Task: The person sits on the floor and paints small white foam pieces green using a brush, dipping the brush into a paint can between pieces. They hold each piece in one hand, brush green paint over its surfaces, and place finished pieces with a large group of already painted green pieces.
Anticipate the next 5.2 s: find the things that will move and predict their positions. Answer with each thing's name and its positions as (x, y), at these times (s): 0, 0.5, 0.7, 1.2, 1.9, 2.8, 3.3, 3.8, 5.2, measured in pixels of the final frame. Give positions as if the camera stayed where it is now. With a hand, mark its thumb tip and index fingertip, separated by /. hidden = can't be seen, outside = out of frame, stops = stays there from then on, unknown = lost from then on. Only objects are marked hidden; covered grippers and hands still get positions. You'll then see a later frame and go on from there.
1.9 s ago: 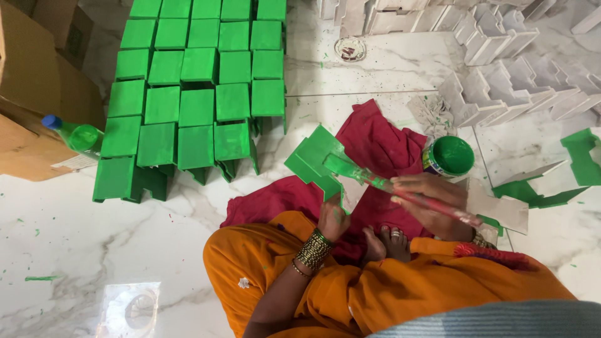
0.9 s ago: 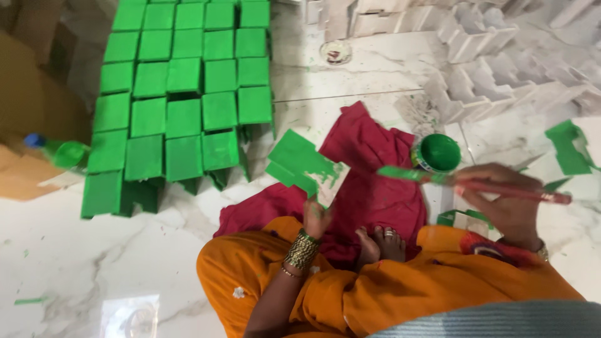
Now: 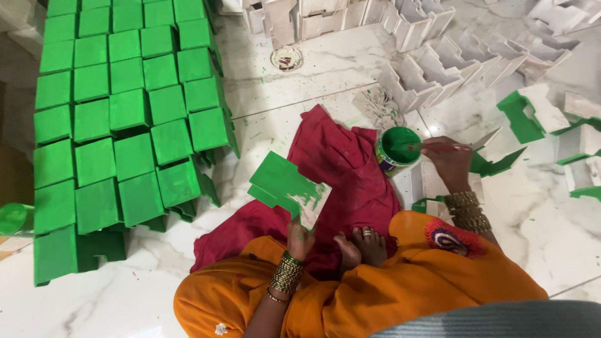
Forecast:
red-handled paintbrush: (434, 146) (437, 144) (439, 147) (450, 150) (369, 192) (389, 199) (372, 194) (353, 194) (377, 192)
notched white and green foam holder: (289, 190) (289, 190) (289, 188) (289, 186) (285, 181) (284, 180) (295, 183) (307, 184) (307, 182)
left hand: (315, 221)/(315, 213) (314, 219)/(314, 213) (314, 221)/(314, 212) (317, 221)/(314, 210) (311, 217)/(314, 208) (310, 217)/(313, 204) (315, 223)/(321, 208) (323, 227)/(329, 211) (321, 228)/(327, 212)
right hand: (420, 149)/(425, 143) (424, 144)/(432, 138) (426, 145)/(435, 140) (440, 148)/(451, 141) (360, 199)/(364, 187) (379, 209)/(378, 200) (363, 204)/(361, 191) (351, 203)/(348, 190) (366, 196)/(368, 186)

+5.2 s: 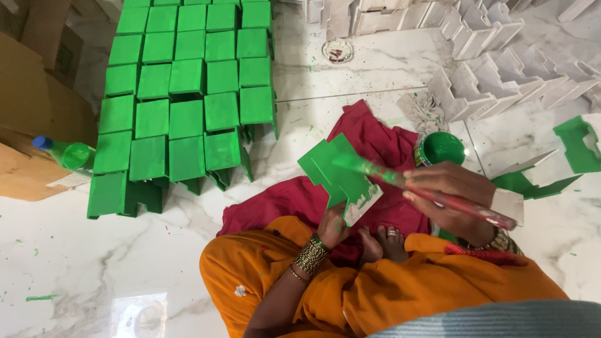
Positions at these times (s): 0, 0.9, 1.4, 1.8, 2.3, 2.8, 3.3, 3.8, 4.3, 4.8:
red-handled paintbrush: (420, 190) (413, 170) (411, 180) (433, 194) (444, 201) (442, 170) (407, 190) (432, 204) (433, 202) (441, 192)
notched white and green foam holder: (340, 176) (339, 177) (333, 174) (321, 169) (319, 167) (324, 170) (311, 168) stops
left hand: (346, 223)/(355, 208) (343, 222)/(353, 210) (343, 219)/(351, 205) (339, 208)/(343, 195) (338, 205)/(342, 195) (341, 209)/(347, 198) (341, 198)/(339, 191) (338, 195)/(337, 188) stops
right hand: (406, 193)/(412, 182) (403, 178)/(408, 163) (397, 188)/(403, 175) (418, 200)/(420, 187) (427, 206)/(431, 197) (435, 177)/(445, 164) (393, 192)/(403, 184) (413, 208)/(418, 196) (414, 205)/(417, 193) (420, 195)/(427, 183)

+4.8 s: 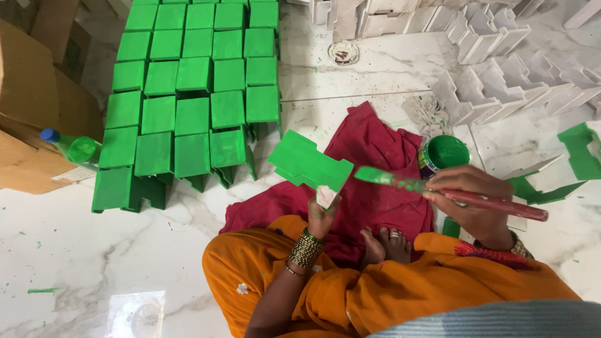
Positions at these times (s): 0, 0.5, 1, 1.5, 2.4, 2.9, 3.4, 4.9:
red-handled paintbrush: (446, 193) (442, 194) (411, 206) (414, 211) (417, 213) (417, 211) (413, 211) (404, 177)
notched white and green foam holder: (311, 166) (313, 166) (308, 170) (310, 172) (309, 172) (311, 172) (312, 173) (333, 176)
left hand: (340, 196)/(340, 190) (341, 196)/(340, 193) (336, 197)/(335, 190) (338, 200)/(338, 193) (336, 199)/(333, 198) (338, 199)/(335, 198) (337, 199)/(336, 194) (347, 215)/(353, 205)
right hand: (425, 196)/(432, 185) (425, 199)/(429, 185) (403, 214)/(401, 199) (408, 219)/(403, 205) (408, 220)/(404, 209) (409, 217)/(405, 204) (408, 221)/(403, 207) (395, 185)/(400, 169)

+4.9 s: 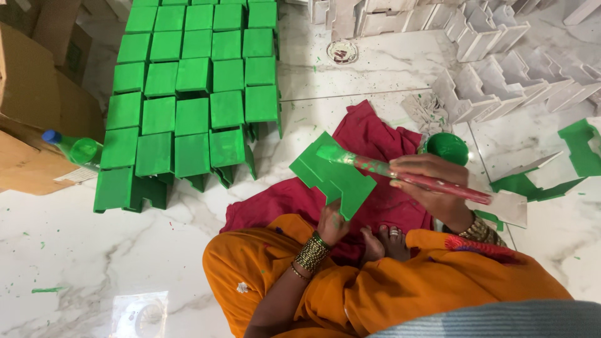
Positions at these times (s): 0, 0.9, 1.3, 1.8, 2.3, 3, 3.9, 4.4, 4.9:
red-handled paintbrush: (402, 175) (408, 163) (482, 196) (585, 130) (499, 126) (455, 149) (499, 160) (513, 166) (519, 156)
notched white and green foam holder: (332, 175) (337, 175) (325, 167) (350, 142) (338, 161) (321, 181) stops
left hand: (347, 214)/(353, 204) (346, 216)/(353, 208) (344, 204)/(347, 194) (334, 146)/(338, 134) (309, 167)/(321, 153) (297, 187)/(312, 175) (277, 181)/(296, 166) (279, 179)/(299, 165) (281, 179)/(301, 168)
right hand: (393, 183)/(397, 167) (399, 172)/(403, 153) (466, 206)/(466, 190) (571, 142)/(569, 127) (493, 140)/(491, 127) (441, 157)/(445, 151) (488, 164)/(488, 160) (511, 170)/(510, 163) (524, 162)/(521, 150)

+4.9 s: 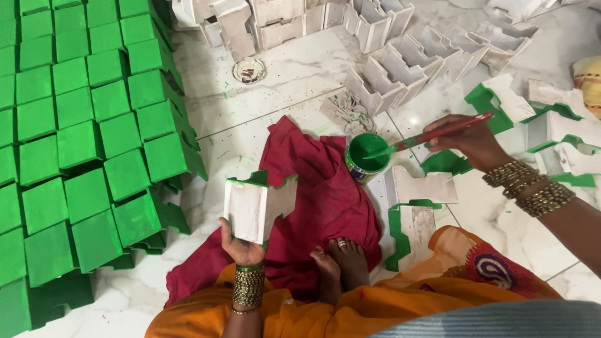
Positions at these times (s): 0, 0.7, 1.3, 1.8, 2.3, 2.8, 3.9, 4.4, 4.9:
red-handled paintbrush: (430, 135) (465, 134) (379, 164) (357, 177) (359, 179) (356, 181) (360, 181) (364, 172) (374, 160)
notched white and green foam holder: (259, 207) (261, 203) (263, 187) (266, 191) (265, 193) (262, 194) (261, 196) stops
left hand: (218, 220)/(238, 201) (220, 219)/(238, 198) (216, 224)/(236, 194) (217, 236)/(237, 202) (216, 236)/(234, 204) (215, 235)/(232, 205) (215, 231)/(232, 202) stops
right hand: (435, 140)/(430, 129) (478, 125)/(474, 124) (423, 160)/(411, 157) (389, 171)/(384, 163) (390, 176)/(387, 166) (386, 179)/(384, 168) (387, 182)/(388, 171) (388, 175)/(390, 165) (389, 184)/(391, 173)

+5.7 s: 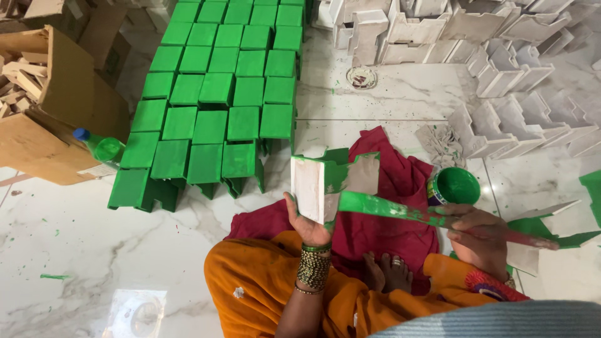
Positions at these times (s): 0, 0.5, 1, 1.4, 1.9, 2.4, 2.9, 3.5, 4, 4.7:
red-handled paintbrush: (446, 222) (440, 216) (446, 214) (438, 216) (446, 212) (452, 212) (458, 212) (463, 212) (473, 213) (486, 209)
notched white and green foam holder: (332, 185) (338, 186) (338, 188) (337, 190) (337, 190) (337, 191) (343, 191) (341, 191) (341, 191) (336, 191)
left hand: (284, 195)/(308, 175) (288, 196)/(312, 179) (287, 198)/(311, 181) (287, 198)/(310, 180) (287, 200)/(311, 183) (286, 199)/(310, 183) (291, 199)/(318, 183) (290, 198)/(317, 182) (289, 198)/(316, 184) (285, 199)/(310, 183)
right hand: (453, 227)/(459, 219) (441, 227)/(444, 220) (441, 225)/(445, 216) (433, 227)/(436, 218) (442, 225)/(448, 214) (448, 224)/(455, 215) (460, 226)/(467, 214) (462, 225)/(470, 214) (465, 222)/(473, 211) (475, 215)/(482, 207)

